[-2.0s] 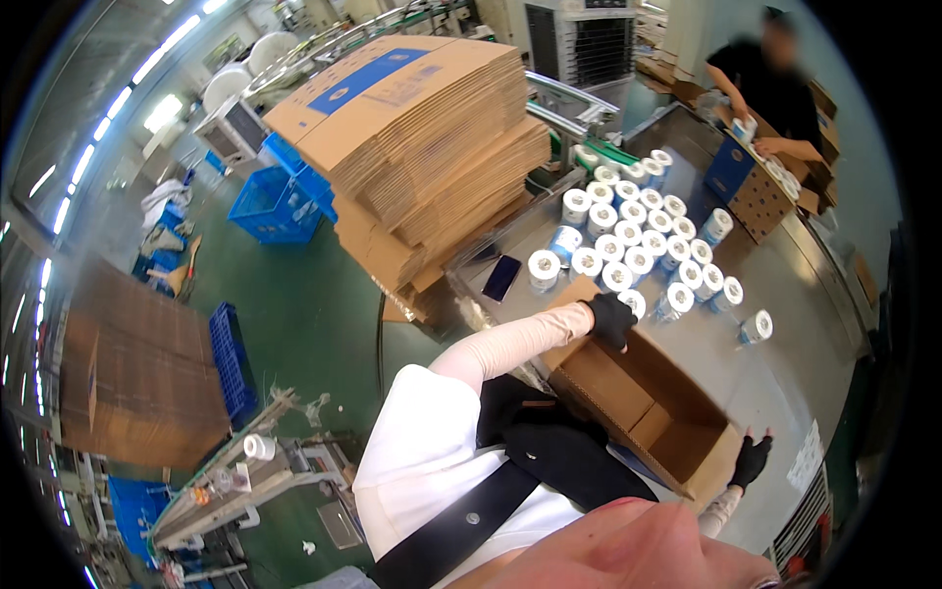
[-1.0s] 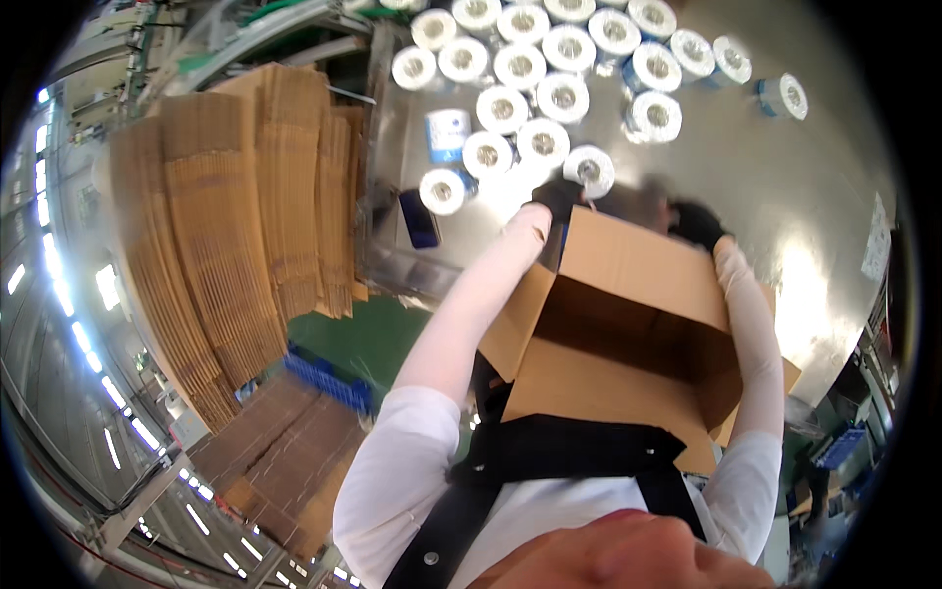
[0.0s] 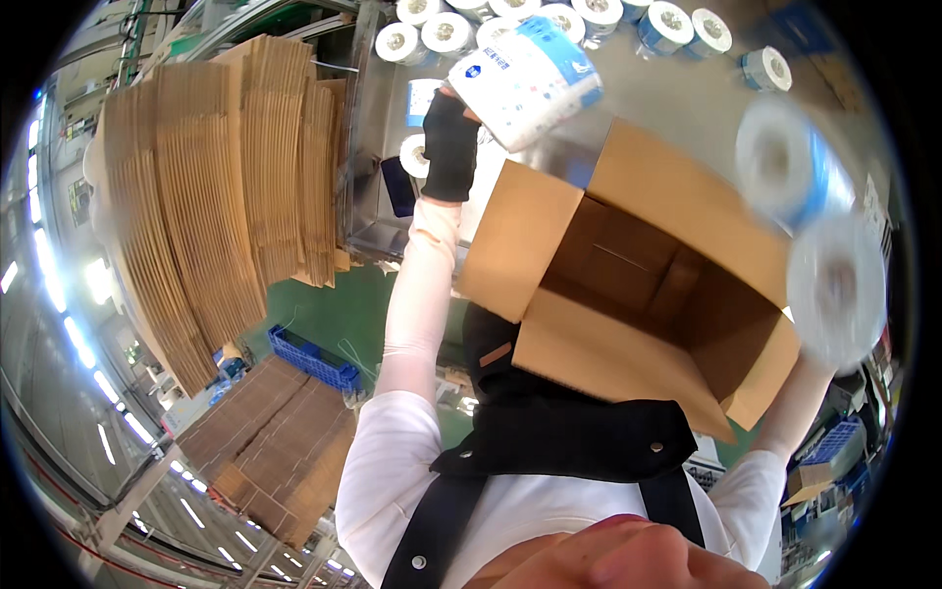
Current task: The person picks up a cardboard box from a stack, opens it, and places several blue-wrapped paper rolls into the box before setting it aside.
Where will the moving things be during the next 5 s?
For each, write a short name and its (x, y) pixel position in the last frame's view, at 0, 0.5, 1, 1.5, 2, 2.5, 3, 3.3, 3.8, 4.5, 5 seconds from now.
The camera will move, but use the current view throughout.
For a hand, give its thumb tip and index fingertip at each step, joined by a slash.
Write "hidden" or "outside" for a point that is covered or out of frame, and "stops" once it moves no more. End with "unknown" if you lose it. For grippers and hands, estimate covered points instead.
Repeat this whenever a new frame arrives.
pair of blue-wrapped paper rolls: (525, 81) (588, 312) (517, 234) stops
pair of blue-wrapped paper rolls: (817, 228) (693, 334) (547, 241) (560, 247) stops
pair of blue-wrapped paper rolls: (424, 103) (424, 103) (424, 103) (449, 120) (458, 128) (466, 131) (477, 126) (461, 119) (465, 132) (651, 313) (608, 269)
pair of blue-wrapped paper rolls: hidden (548, 50) (548, 50) (548, 50) (548, 50) (548, 54) (563, 64) (571, 64) (577, 72) (829, 305) (655, 293)
left hand: (492, 106)/(484, 91) (596, 324)/(600, 314) (412, 178)/(452, 161) (421, 94)/(438, 76) (436, 103)/(451, 83) (440, 97)/(457, 87) (444, 81)/(454, 76) (438, 94)/(439, 84) (480, 136)/(465, 120) (633, 341)/(651, 331) (609, 280)/(617, 268)
right hand: (812, 238)/(811, 212) (689, 341)/(686, 315) (551, 279)/(550, 255) (579, 102)/(581, 84) (579, 87)/(588, 72) (563, 76)/(566, 47) (564, 75)/(573, 51) (567, 74)/(575, 50) (575, 79)/(579, 55) (778, 361)/(788, 324) (658, 303)/(660, 290)

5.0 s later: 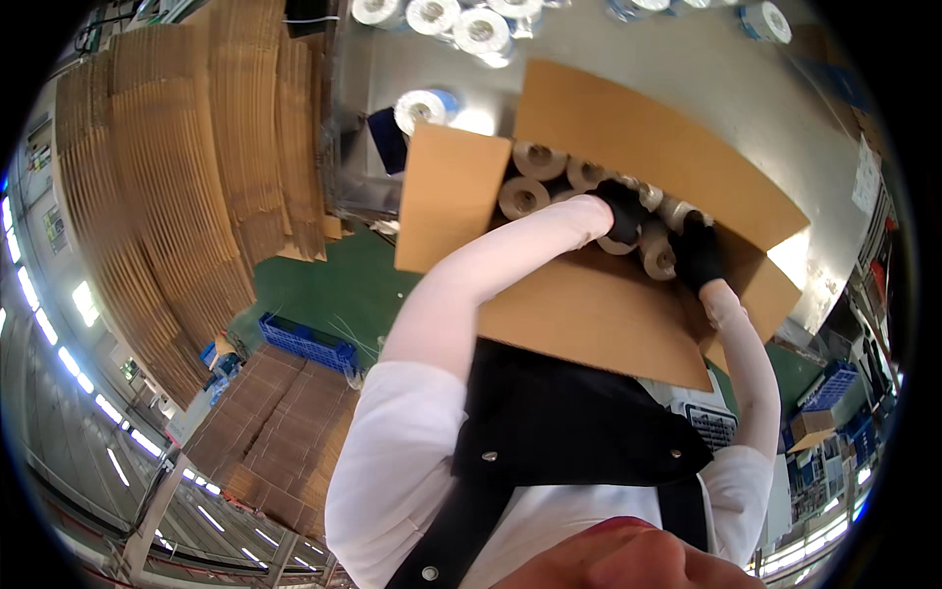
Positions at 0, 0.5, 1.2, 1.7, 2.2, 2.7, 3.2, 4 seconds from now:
pair of blue-wrapped paper rolls: (626, 215) (547, 170) (547, 170) (547, 170) (547, 170) hidden hidden hidden
pair of blue-wrapped paper rolls: (424, 112) (431, 118) (457, 111) (469, 80) (403, 25) (526, 217) (515, 202) (515, 202)
pair of blue-wrapped paper rolls: hidden outside (561, 25) (572, 30) (774, 192) (590, 251) (578, 220) (578, 220)
pair of blue-wrapped paper rolls: hidden hidden hidden hidden hidden (378, 31) (395, 28) (432, 82)
pair of blue-wrapped paper rolls: hidden hidden hidden hidden hidden hidden outside (582, 17)
left hand: (631, 225)/(636, 214) (423, 121)/(420, 98) (443, 110)/(458, 93) (468, 94)/(475, 79) (366, 52)/(353, 33) (536, 240)/(542, 230) (411, 48)/(423, 32) (395, 92)/(390, 80)
right hand: (674, 248)/(674, 236) outside (536, 22)/(549, 9) (565, 37)/(567, 23) (796, 206)/(789, 170) (593, 272)/(591, 255) (506, 7)/outside (596, 7)/outside

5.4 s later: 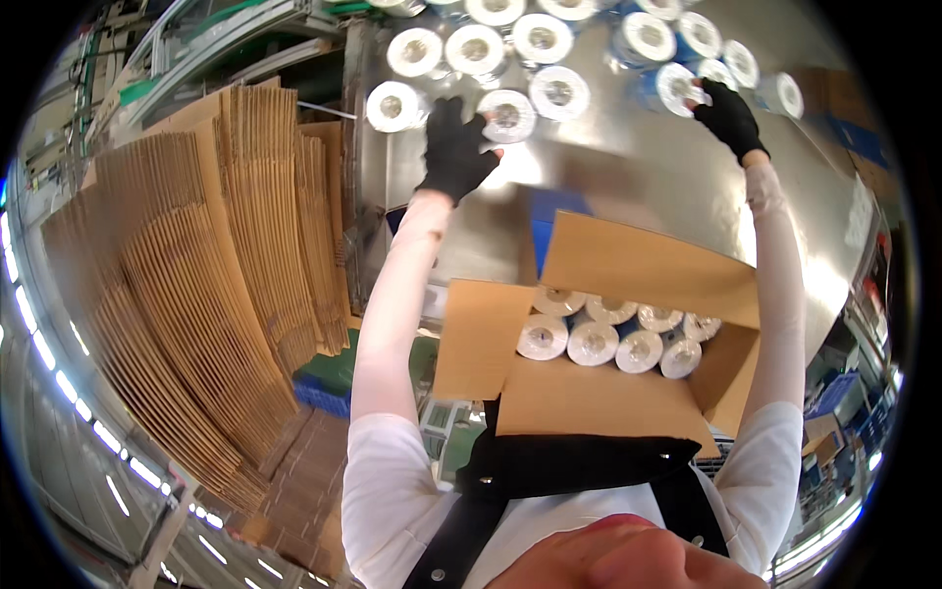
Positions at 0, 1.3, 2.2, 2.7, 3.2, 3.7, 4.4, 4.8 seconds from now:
brown cardboard box with blue stripe: (611, 324) (611, 324) (611, 324) (611, 324) (611, 324) (611, 324) (611, 324) (609, 283)
pair of blue-wrapped paper rolls: (530, 105) (562, 370) (543, 350) stops
pair of blue-wrapped paper rolls: (689, 84) (646, 395) (607, 363) stops
pair of blue-wrapped paper rolls: (445, 52) (445, 52) (406, 101) (427, 122) (408, 179) (674, 508) (648, 493) (615, 557)
pair of blue-wrapped paper rolls: hidden (574, 135) (552, 95) (811, 221) (818, 304) (800, 479) (672, 540) (644, 573)
left hand: (496, 151)/(487, 114) (563, 385)/(573, 378) (429, 94)/(399, 91) (447, 122)/(420, 104) (426, 138)/(405, 121) (683, 388)/(712, 377) (649, 337)/(667, 320) (428, 292)/(367, 274)
right hand: (692, 103)/(695, 76) (658, 410)/(657, 381) (573, 108)/(563, 83) (828, 233)/(829, 202) (805, 298)/(822, 286) (800, 350)/(822, 340) (687, 348)/(694, 332) (771, 275)/(777, 260)

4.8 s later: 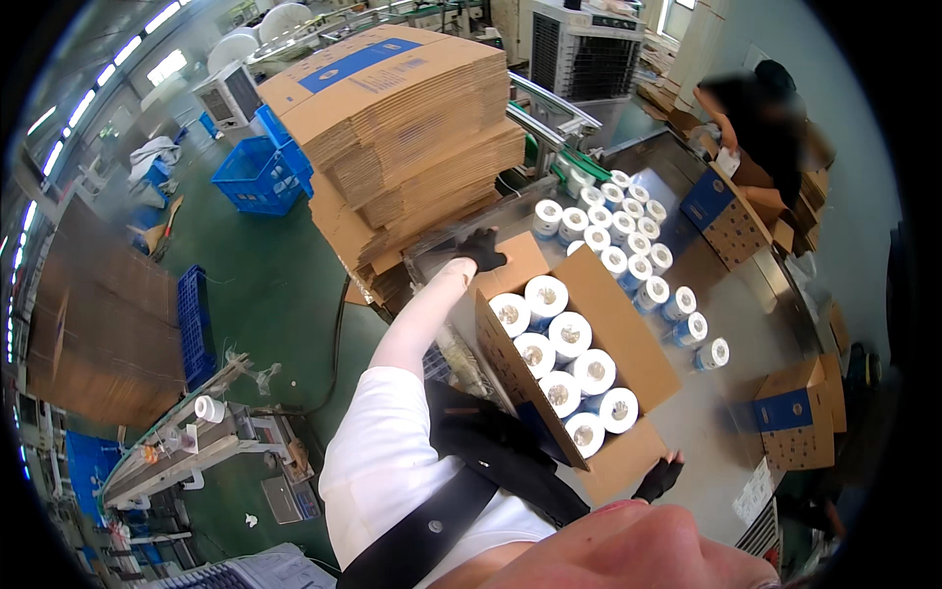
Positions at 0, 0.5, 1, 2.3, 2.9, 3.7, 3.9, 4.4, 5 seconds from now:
brown cardboard box with blue stripe: (571, 361) (591, 362) (582, 369) hidden hidden (697, 547) stops
brown cardboard box with blue stripe: (375, 71) (375, 71) (375, 71) (375, 71) (387, 80) (536, 297) (522, 343) (560, 337) (599, 349)
left hand: (508, 259)/(495, 228) (537, 378)/(542, 339) (560, 333)/(558, 284) (383, 143)/(354, 126) (385, 129)/(383, 124) (461, 192)/(459, 159) (489, 213)/(494, 202) (506, 228)/(511, 195) (532, 266)/(556, 242)
right hand: (671, 455)/(679, 451) (628, 386)/(646, 367) (652, 394)/(661, 387) (660, 523)/(681, 514) (592, 331)/(602, 307) (698, 470)/(721, 472) (687, 497)/(704, 498) (686, 467)/(696, 466) (667, 483)/(679, 488)

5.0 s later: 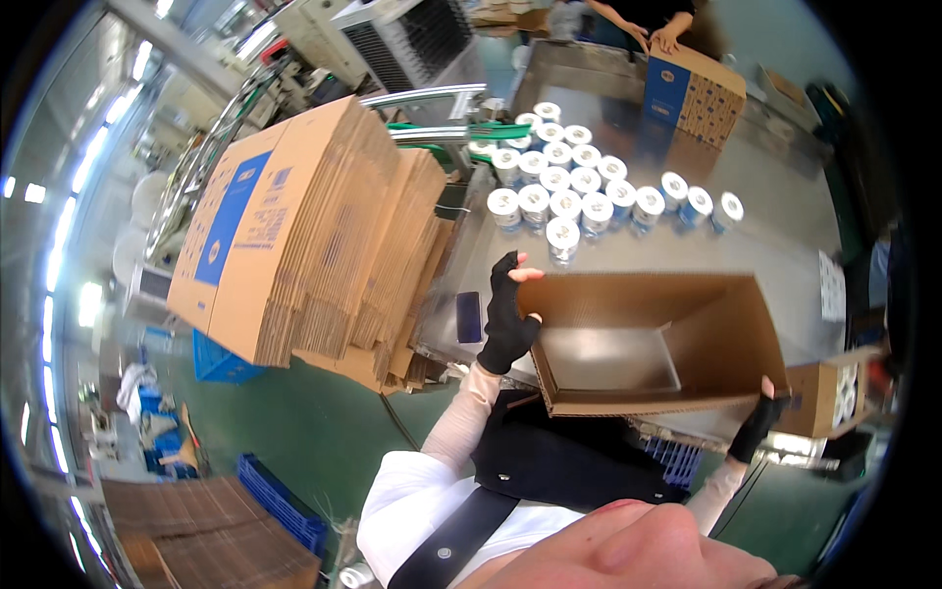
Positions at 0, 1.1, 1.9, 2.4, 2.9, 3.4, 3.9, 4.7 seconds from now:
brown cardboard box with blue stripe: (655, 342) (625, 342) (597, 328) (513, 318) (618, 319) (640, 282) (626, 277) (626, 275)
left hand: (536, 314)/(543, 275) (619, 282)/(619, 235) (562, 279)/(557, 283) (417, 242)/(412, 244) (494, 306)/(503, 311) (543, 297)/(537, 292) (545, 268)/(510, 233) (539, 270)/(512, 234)
right hand: (771, 382)/(781, 373) (693, 444)/(699, 399) (707, 290)/(715, 279) (623, 370)/(617, 377) (728, 364)/(719, 352) (701, 312)/(709, 269) (529, 356)/(527, 349) (528, 355)/(524, 348)

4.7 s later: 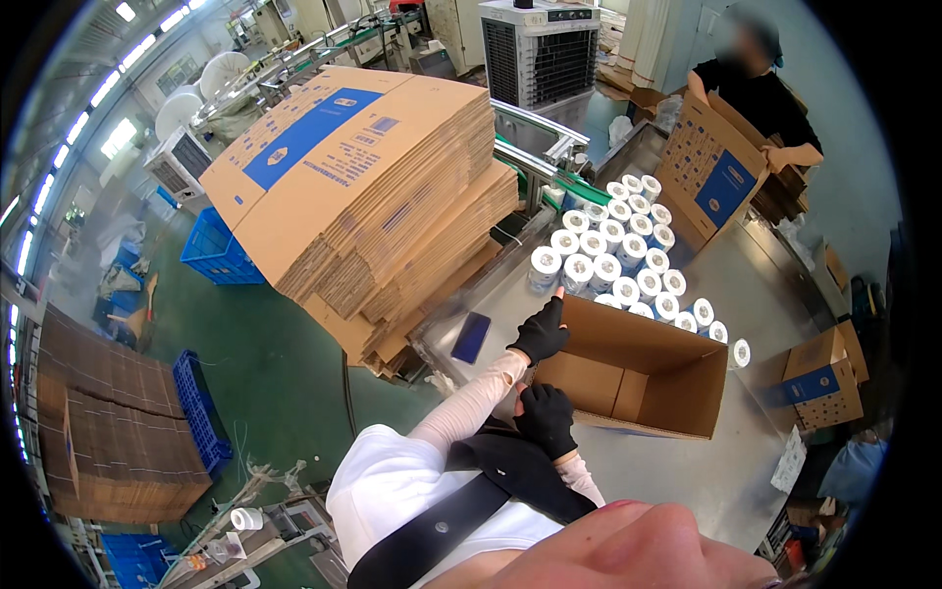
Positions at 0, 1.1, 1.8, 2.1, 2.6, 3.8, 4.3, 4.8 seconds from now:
brown cardboard box with blue stripe: (633, 368) (633, 372) (635, 374) (640, 375) (615, 410) (603, 423) (599, 410) (603, 414)
left hand: (565, 328)/(557, 286) (563, 328)/(558, 287) (565, 331)/(559, 291) (561, 331)/(556, 293) (575, 332)/(576, 315) (541, 346)/(544, 350) (541, 325)/(530, 338) (551, 338)/(549, 352)
right hand: (523, 398)/(523, 391) (523, 402)/(522, 391) (523, 406)/(521, 392) (534, 415)/(536, 389) (675, 454)/(706, 440) (699, 490)/(690, 492) (680, 474)/(674, 478) (675, 472)/(672, 474)

